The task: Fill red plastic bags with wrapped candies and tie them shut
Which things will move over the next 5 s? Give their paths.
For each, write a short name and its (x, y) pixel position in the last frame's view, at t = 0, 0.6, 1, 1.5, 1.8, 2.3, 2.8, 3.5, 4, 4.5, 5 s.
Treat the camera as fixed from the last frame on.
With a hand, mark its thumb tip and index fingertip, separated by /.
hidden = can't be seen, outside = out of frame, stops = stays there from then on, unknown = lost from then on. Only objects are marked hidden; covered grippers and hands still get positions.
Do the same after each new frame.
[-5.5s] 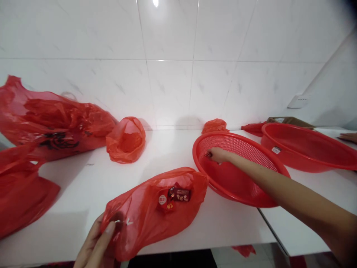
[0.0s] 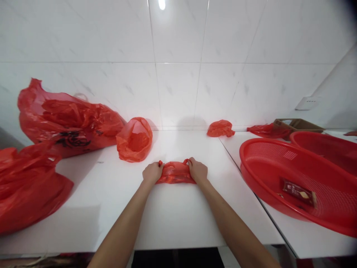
small red plastic bag: (175, 173) (174, 171) (177, 171) (176, 146) (169, 134) (169, 134) (169, 134) (169, 134) hidden hidden hidden
small red plastic bag: (135, 138) (135, 138) (135, 138) (135, 138) (135, 138) (133, 146) (132, 146) (85, 140) (70, 199) (125, 237) (151, 207)
empty red plastic bag: hidden hidden hidden hidden hidden hidden hidden (154, 144) (156, 140) (167, 146) (167, 146)
left hand: (164, 163)/(160, 169) (152, 164)/(151, 170) (154, 161)/(150, 155) (168, 143)/(169, 141) (156, 130)/(157, 127) (138, 153)/(133, 156) (119, 129)/(121, 132) (60, 140)/(64, 143) (101, 187)/(104, 185) (130, 193)/(131, 196) (129, 191)/(127, 192)
right hand: (190, 161)/(189, 163) (198, 161)/(196, 161) (198, 160)/(194, 160) (198, 160)/(198, 154) (197, 161)/(197, 155) (197, 162)/(195, 157) (196, 162)/(193, 159) (139, 164)/(138, 155) (171, 150)/(169, 145) (170, 168)/(170, 168) (191, 181)/(187, 174)

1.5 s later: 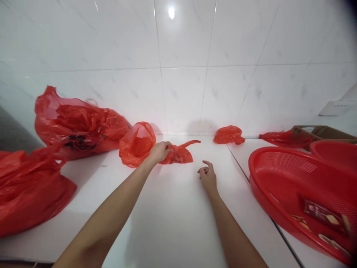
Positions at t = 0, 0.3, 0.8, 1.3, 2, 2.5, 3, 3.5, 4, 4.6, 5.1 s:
small red plastic bag: (178, 154) (171, 141) (171, 141) (171, 141) (171, 141) hidden hidden hidden hidden hidden hidden
small red plastic bag: (137, 144) (137, 144) (134, 153) (135, 152) (99, 149) (122, 197) (146, 239) (156, 210) (169, 239) (198, 227) outside
empty red plastic bag: hidden hidden hidden hidden (156, 150) (156, 148) (170, 155) stops
left hand: (171, 149)/(172, 148) (159, 136)/(160, 133) (140, 159)/(135, 162) (121, 135)/(124, 137) (48, 151)/(55, 153) (88, 202)/(95, 197) (123, 208)/(124, 210) (122, 205)/(120, 205) (165, 220)/(168, 224) (151, 243)/(168, 218) (173, 245)/(180, 228)
right hand: (203, 170)/(203, 162) (202, 170)/(201, 164) (201, 171)/(199, 166) (200, 172)/(197, 168) (139, 172)/(139, 162) (173, 159)/(171, 153) (167, 183)/(168, 182) (193, 196)/(188, 187) (189, 215)/(184, 202) (268, 198)/(260, 177) unknown

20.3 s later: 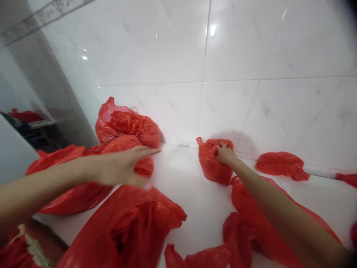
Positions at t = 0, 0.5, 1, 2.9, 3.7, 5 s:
small red plastic bag: (237, 235) (237, 235) (237, 235) (239, 245) (162, 179) (126, 202)
small red plastic bag: (198, 259) (198, 259) (198, 259) (198, 259) (198, 259) outside
red bag stuffed with bags: (216, 159) (220, 164) (231, 158) stops
red bag stuffed with bags: (131, 227) (171, 185) (199, 151) stops
red bag stuffed with bags: (126, 151) (126, 151) (126, 151) hidden (166, 146) (166, 146)
left hand: (161, 175)/(171, 149) (156, 191)/(160, 175) unknown
right hand: (213, 156)/(214, 147) (220, 158)/(219, 149) (210, 172)/(216, 150) (253, 261)/(239, 214) (178, 182)/(181, 176) outside/(356, 256)

